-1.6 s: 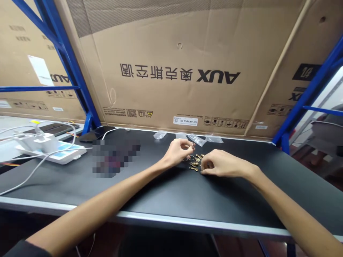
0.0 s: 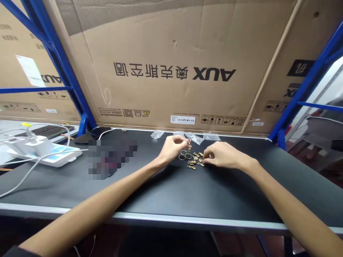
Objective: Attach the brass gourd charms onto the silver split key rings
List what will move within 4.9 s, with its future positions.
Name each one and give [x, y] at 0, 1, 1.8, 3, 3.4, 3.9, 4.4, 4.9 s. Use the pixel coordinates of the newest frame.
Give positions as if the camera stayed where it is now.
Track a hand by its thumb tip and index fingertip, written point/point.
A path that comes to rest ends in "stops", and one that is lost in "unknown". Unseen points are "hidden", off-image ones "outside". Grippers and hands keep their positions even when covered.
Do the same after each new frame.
left hand: [192, 141]/[190, 146] [193, 150]/[193, 150] [193, 147]/[194, 150] [192, 144]/[192, 147] [193, 144]/[193, 147] [193, 144]/[192, 147] [191, 145]/[191, 148] [192, 147]/[192, 149]
right hand: [205, 160]/[206, 165] [203, 148]/[202, 151] [197, 148]/[195, 148] [198, 153]/[195, 154] [202, 147]/[201, 149] [196, 152]/[197, 154] [200, 146]/[200, 149] [201, 142]/[201, 145]

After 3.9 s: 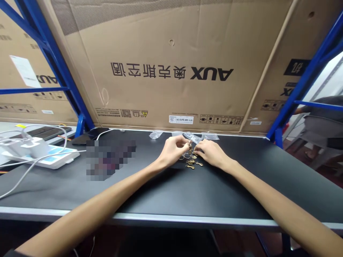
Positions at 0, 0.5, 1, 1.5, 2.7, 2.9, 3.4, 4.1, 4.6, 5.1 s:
silver split key ring: [190, 144] [189, 144] [190, 145] [192, 145] [192, 144] [192, 143] [191, 144] [188, 143] [197, 147] [194, 148]
left hand: [191, 144]/[191, 147] [189, 144]/[189, 148] [190, 147]/[190, 149] [191, 149]/[192, 151] [193, 145]/[196, 142] [191, 143]/[192, 146] [189, 142]/[190, 144] [188, 143]/[187, 149] [182, 149]/[184, 149] [177, 151]/[176, 152]
right hand: [195, 151]/[195, 153] [198, 146]/[199, 148] [199, 142]/[199, 145] [196, 144]/[195, 146] [197, 143]/[195, 145] [195, 144]/[194, 146] [196, 144]/[195, 145] [194, 146]/[192, 148] [200, 141]/[199, 144] [194, 145]/[194, 148]

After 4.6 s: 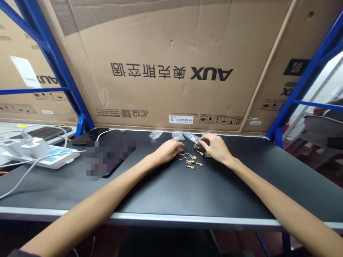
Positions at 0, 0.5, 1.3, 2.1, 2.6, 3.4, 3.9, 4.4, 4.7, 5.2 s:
silver split key ring: [182, 152] [180, 152] [194, 147] [188, 144] [189, 146] [189, 147] [192, 149] [192, 149] [188, 143] [186, 142]
brass gourd charm: [199, 163] [199, 163] [199, 163] [200, 164] [201, 170] [202, 169] [195, 149] [193, 151] [188, 146] hidden
left hand: [182, 149]/[184, 149] [177, 151]/[177, 152] [198, 149]/[196, 154] [189, 144]/[187, 146] [191, 147]/[187, 148] [191, 148]/[189, 150] [193, 152]/[191, 152] [192, 151]/[191, 153] [189, 144]/[188, 147] [186, 143]/[186, 145]
right hand: [200, 141]/[199, 144] [194, 145]/[194, 148] [195, 146]/[193, 149] [201, 162]/[198, 165] [197, 160]/[198, 163] [201, 163]/[200, 169] [197, 146]/[198, 150] [195, 147]/[195, 150] [194, 150]/[192, 150] [190, 156]/[189, 158]

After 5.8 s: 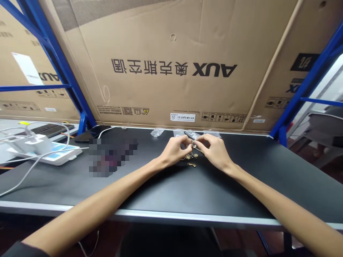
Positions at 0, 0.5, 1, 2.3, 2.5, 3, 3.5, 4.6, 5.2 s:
silver split key ring: [192, 143] [189, 140] [188, 139] [194, 143] [194, 143] [191, 142] [189, 141] [182, 146] hidden
silver split key ring: [182, 157] [182, 157] [182, 157] [182, 157] [182, 157] [182, 157] [182, 157] [180, 157] [191, 146]
brass gourd charm: [192, 165] [192, 165] [192, 165] [192, 165] [192, 165] [192, 165] [192, 165] [192, 162] [195, 146]
left hand: [192, 147]/[191, 149] [190, 140]/[189, 143] [188, 139]/[188, 142] [193, 145]/[197, 140] [192, 143]/[193, 147] [189, 141]/[189, 144] [187, 138]/[188, 144] [178, 155]/[175, 156] [194, 146]/[193, 150]
right hand: [196, 141]/[195, 143] [196, 144]/[193, 144] [189, 154]/[190, 156] [197, 142]/[196, 144] [197, 142]/[196, 144] [196, 143]/[196, 144] [195, 143]/[194, 143] [191, 159]/[191, 160] [194, 147]/[193, 149]

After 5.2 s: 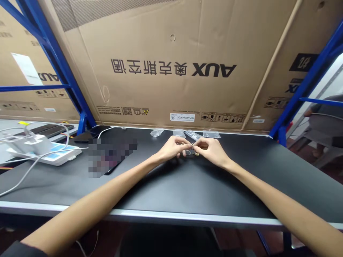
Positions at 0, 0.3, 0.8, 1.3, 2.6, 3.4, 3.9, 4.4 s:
left hand: [194, 146]/[192, 150] [195, 147]/[193, 151] [189, 147]/[192, 148] [190, 142]/[189, 146] [190, 138]/[189, 142] [190, 139]/[188, 143] [191, 141]/[189, 144] [192, 142]/[190, 145]
right hand: [194, 148]/[193, 149] [193, 147]/[192, 149] [195, 144]/[194, 146] [192, 151]/[188, 152] [196, 153]/[197, 155] [197, 151]/[195, 155] [196, 151]/[198, 155] [196, 150]/[198, 154]

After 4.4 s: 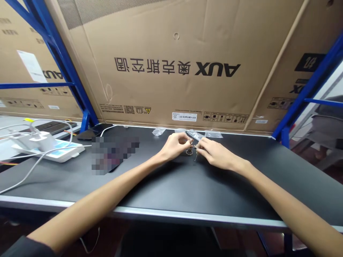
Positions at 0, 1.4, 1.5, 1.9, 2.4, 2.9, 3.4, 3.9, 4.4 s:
right hand: [198, 149]/[200, 154] [214, 138]/[213, 141] [215, 144]/[216, 148] [213, 145]/[213, 149] [201, 142]/[200, 145] [200, 141]/[200, 144] [198, 144]/[196, 147] [198, 144]/[196, 146] [200, 143]/[197, 144]

